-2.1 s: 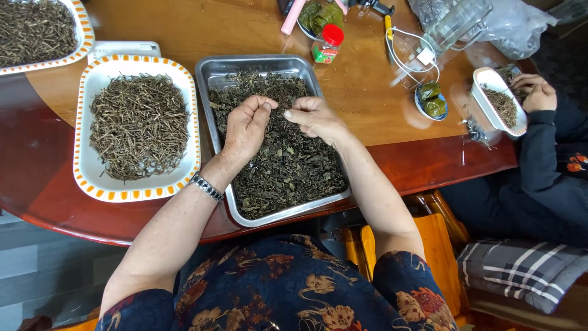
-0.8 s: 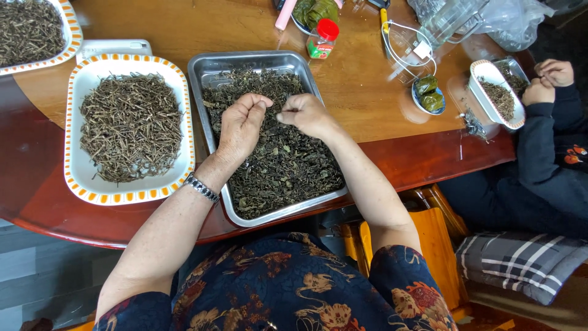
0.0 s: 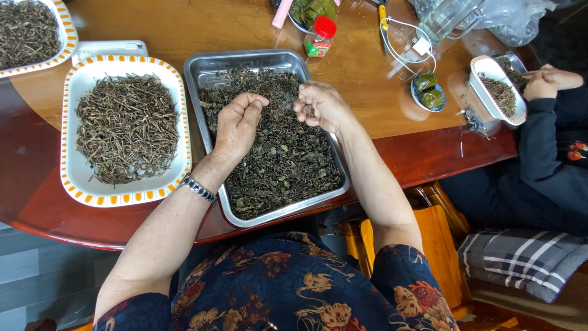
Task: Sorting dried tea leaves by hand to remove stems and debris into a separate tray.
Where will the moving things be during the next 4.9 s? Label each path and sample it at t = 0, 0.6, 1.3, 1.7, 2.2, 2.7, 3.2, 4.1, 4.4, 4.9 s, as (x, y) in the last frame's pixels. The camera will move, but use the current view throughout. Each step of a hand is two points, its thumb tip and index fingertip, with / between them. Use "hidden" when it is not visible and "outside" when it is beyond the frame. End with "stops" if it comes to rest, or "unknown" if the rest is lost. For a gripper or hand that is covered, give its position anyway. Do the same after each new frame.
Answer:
left hand: (257, 105)/(269, 104) (255, 103)/(267, 103) (255, 103)/(267, 101) (254, 102)/(266, 100) (251, 100)/(264, 99) (250, 98)/(263, 97) (252, 99)/(264, 99) (258, 103)/(268, 103) (245, 107)/(254, 106) (260, 104)/(271, 103)
right hand: (299, 88)/(298, 96) (269, 92)/(270, 95) (274, 91)/(275, 94) (286, 82)/(286, 81) (275, 115)/(265, 110) (268, 113)/(267, 112) (263, 110)/(261, 106) (240, 78)/(241, 74) (140, 138)/(125, 134) (256, 75)/(248, 67)

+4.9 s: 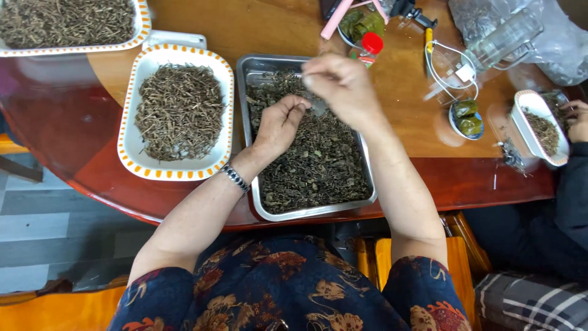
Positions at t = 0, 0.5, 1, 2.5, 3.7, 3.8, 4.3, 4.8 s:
left hand: (302, 107)/(312, 106) (211, 71)/(227, 70) (193, 120)/(192, 119) (171, 113)/(170, 112) (258, 103)/(249, 99) (223, 115)/(233, 98) (206, 124)/(203, 97) (266, 134)/(262, 98)
right hand: (306, 78)/(301, 70) (359, 90)/(359, 90) (357, 93)/(358, 91) (356, 94)/(356, 93) (356, 94)/(356, 90) (355, 95)/(357, 92) (356, 95)/(357, 92) (349, 101)/(356, 92)

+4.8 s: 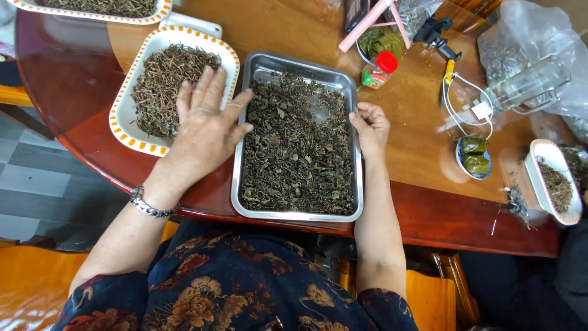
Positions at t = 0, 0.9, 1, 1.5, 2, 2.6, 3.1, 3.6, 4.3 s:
left hand: (251, 128)/(253, 91) (306, 128)/(303, 104) (301, 109)/(297, 94) (308, 108)/(303, 108) (307, 110)/(305, 110) (304, 105)/(298, 105) (327, 110)/(322, 105) (329, 112)/(331, 114) (295, 118)/(294, 121)

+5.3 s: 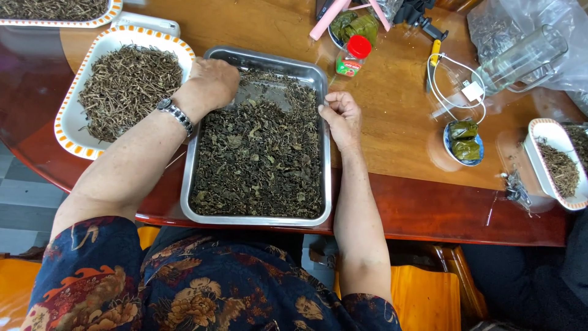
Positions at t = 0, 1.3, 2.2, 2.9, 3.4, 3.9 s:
left hand: (224, 90)/(219, 87) (236, 86)/(238, 78) (243, 125)/(243, 130) (245, 120)/(243, 126) (237, 115)/(241, 120) (242, 123)/(246, 120)
right hand: (321, 106)/(327, 98) (322, 105)/(328, 97) (322, 105)/(326, 97) (322, 108)/(326, 98) (271, 127)/(275, 125) (276, 113)/(278, 121)

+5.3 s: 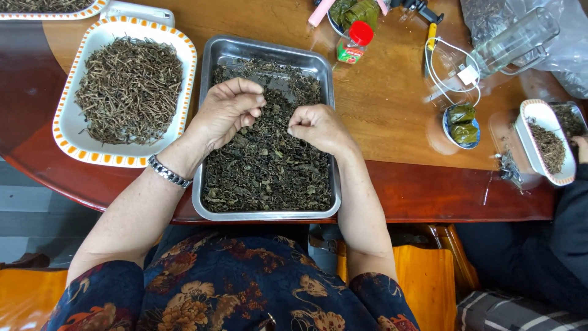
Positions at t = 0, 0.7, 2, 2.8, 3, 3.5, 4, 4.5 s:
left hand: (262, 98)/(262, 91) (264, 104)/(268, 97) (265, 118)/(262, 124) (255, 116)/(256, 111) (255, 116)/(257, 112) (253, 116)/(256, 110) (255, 116)/(258, 110) (257, 119)/(260, 114)
right hand: (289, 129)/(286, 127) (300, 102)/(303, 102) (305, 108)/(300, 104) (311, 103)/(305, 92) (304, 96)/(298, 85) (301, 108)/(297, 106) (290, 113)/(289, 118) (290, 107)/(293, 112)

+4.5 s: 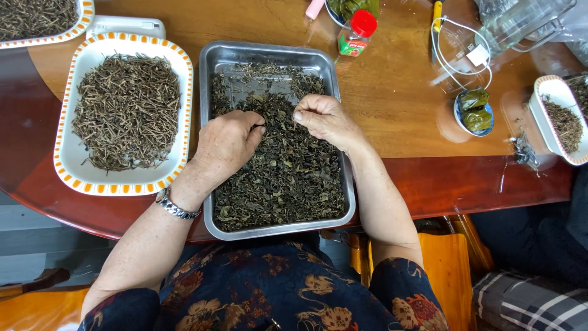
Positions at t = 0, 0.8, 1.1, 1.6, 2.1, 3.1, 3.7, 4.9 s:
left hand: (259, 128)/(262, 122) (263, 131)/(265, 123) (263, 129)/(266, 122) (260, 128)/(265, 125) (261, 130)/(264, 125) (261, 132)/(265, 128) (263, 134)/(265, 129) (265, 130)/(269, 108)
right hand: (293, 113)/(297, 119) (302, 111)/(298, 108) (309, 109)/(300, 111) (290, 134)/(281, 130) (291, 134)/(282, 128) (289, 128)/(292, 130) (287, 145)/(284, 135) (285, 139)/(284, 136)

